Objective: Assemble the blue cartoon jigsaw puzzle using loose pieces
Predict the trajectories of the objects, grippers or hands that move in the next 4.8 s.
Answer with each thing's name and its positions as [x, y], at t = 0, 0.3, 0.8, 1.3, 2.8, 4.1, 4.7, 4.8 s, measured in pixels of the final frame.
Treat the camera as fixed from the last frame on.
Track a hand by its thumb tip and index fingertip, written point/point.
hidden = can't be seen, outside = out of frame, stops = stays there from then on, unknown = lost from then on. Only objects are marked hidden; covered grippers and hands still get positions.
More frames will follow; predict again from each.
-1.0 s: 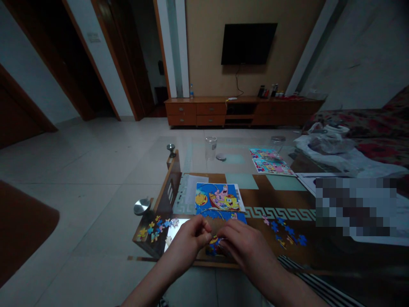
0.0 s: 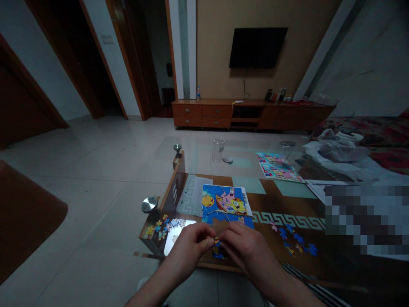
blue and yellow jigsaw piece: [217, 240] [216, 242] [197, 235] [192, 235] stops
left hand: [215, 242]/[215, 239] [214, 251]/[214, 246] [192, 233]/[199, 235] [163, 218]/[168, 215] [205, 249]/[207, 247] [184, 230]/[184, 231] [167, 207]/[168, 208] [166, 205]/[167, 206]
right hand: [224, 241]/[220, 247] [221, 240]/[218, 248] [210, 233]/[206, 240] [222, 218]/[219, 221] [227, 229]/[222, 234] [231, 231]/[228, 237] [237, 231]/[233, 237] [237, 231]/[234, 237]

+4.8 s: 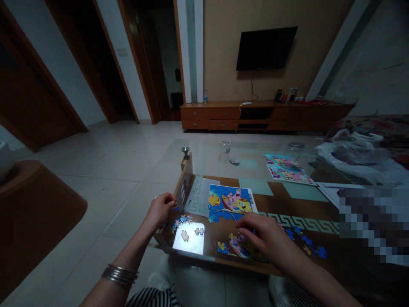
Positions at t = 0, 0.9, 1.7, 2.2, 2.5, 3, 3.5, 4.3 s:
left hand: [176, 203]/[176, 204] [175, 204]/[178, 204] [174, 205]/[178, 206] [173, 205]/[177, 206] [174, 205]/[177, 206] [175, 205]/[179, 207] [198, 225]/[202, 223] [219, 250]/[223, 248]
right hand: [242, 228]/[239, 234] [242, 230]/[239, 236] [241, 232]/[239, 237] [241, 233]/[239, 237] [240, 241]/[237, 247] [241, 252]/[235, 257] [242, 251]/[235, 254] [237, 250]/[234, 250]

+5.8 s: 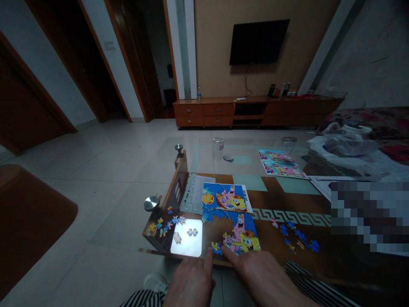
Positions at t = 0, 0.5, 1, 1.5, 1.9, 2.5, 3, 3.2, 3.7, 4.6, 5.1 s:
left hand: [203, 281]/[212, 250] [203, 277]/[208, 249] [201, 275]/[210, 254] [199, 271]/[212, 263] [199, 271]/[213, 260] [197, 271]/[210, 258] [198, 270]/[209, 263] [199, 271]/[209, 261] [201, 272]/[211, 263] [201, 240]/[209, 226] [200, 238]/[207, 224]
right hand: [246, 265]/[223, 253] [246, 270]/[222, 251] [244, 273]/[222, 255] [237, 263]/[218, 256] [236, 262]/[217, 258] [234, 264]/[216, 260] [233, 263]/[216, 260] [234, 264]/[217, 260] stops

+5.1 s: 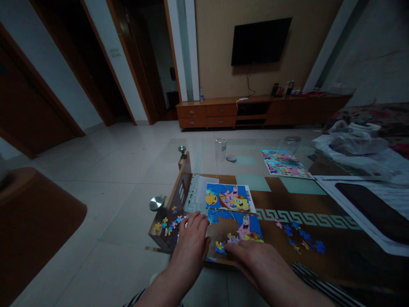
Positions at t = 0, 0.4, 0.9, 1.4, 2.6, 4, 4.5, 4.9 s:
left hand: [204, 237]/[211, 224] [205, 236]/[213, 223] [205, 238]/[213, 224] [215, 252]/[219, 246] [214, 254]/[219, 247] [214, 250]/[218, 245] [211, 244]/[215, 243] [211, 246]/[217, 245]

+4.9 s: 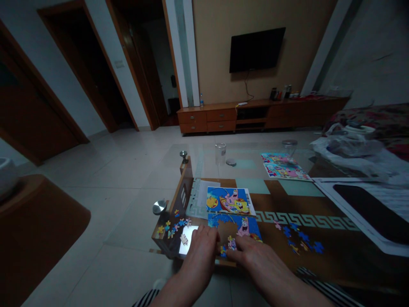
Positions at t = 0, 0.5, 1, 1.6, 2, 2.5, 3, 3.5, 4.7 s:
left hand: [212, 248]/[218, 246] [212, 247]/[217, 245] [213, 249]/[219, 248] [197, 255]/[205, 246] [201, 253]/[206, 247] [202, 254]/[207, 248] [201, 254]/[208, 248] [202, 255]/[207, 249] [199, 244]/[202, 240]

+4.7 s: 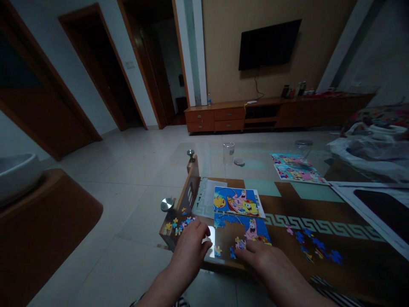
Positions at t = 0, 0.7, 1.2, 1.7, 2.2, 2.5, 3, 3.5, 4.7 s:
left hand: [206, 244]/[209, 240] [191, 231]/[194, 228] [215, 259]/[218, 247] [215, 255]/[219, 249] [189, 224]/[190, 219] [186, 222]/[189, 220] stops
right hand: [249, 259]/[236, 260] [247, 258]/[236, 253] [247, 260]/[233, 253] [247, 258]/[232, 252] [244, 249]/[238, 253] [246, 249]/[239, 253] [246, 250]/[241, 255] [245, 249]/[242, 255] [248, 252]/[240, 255]

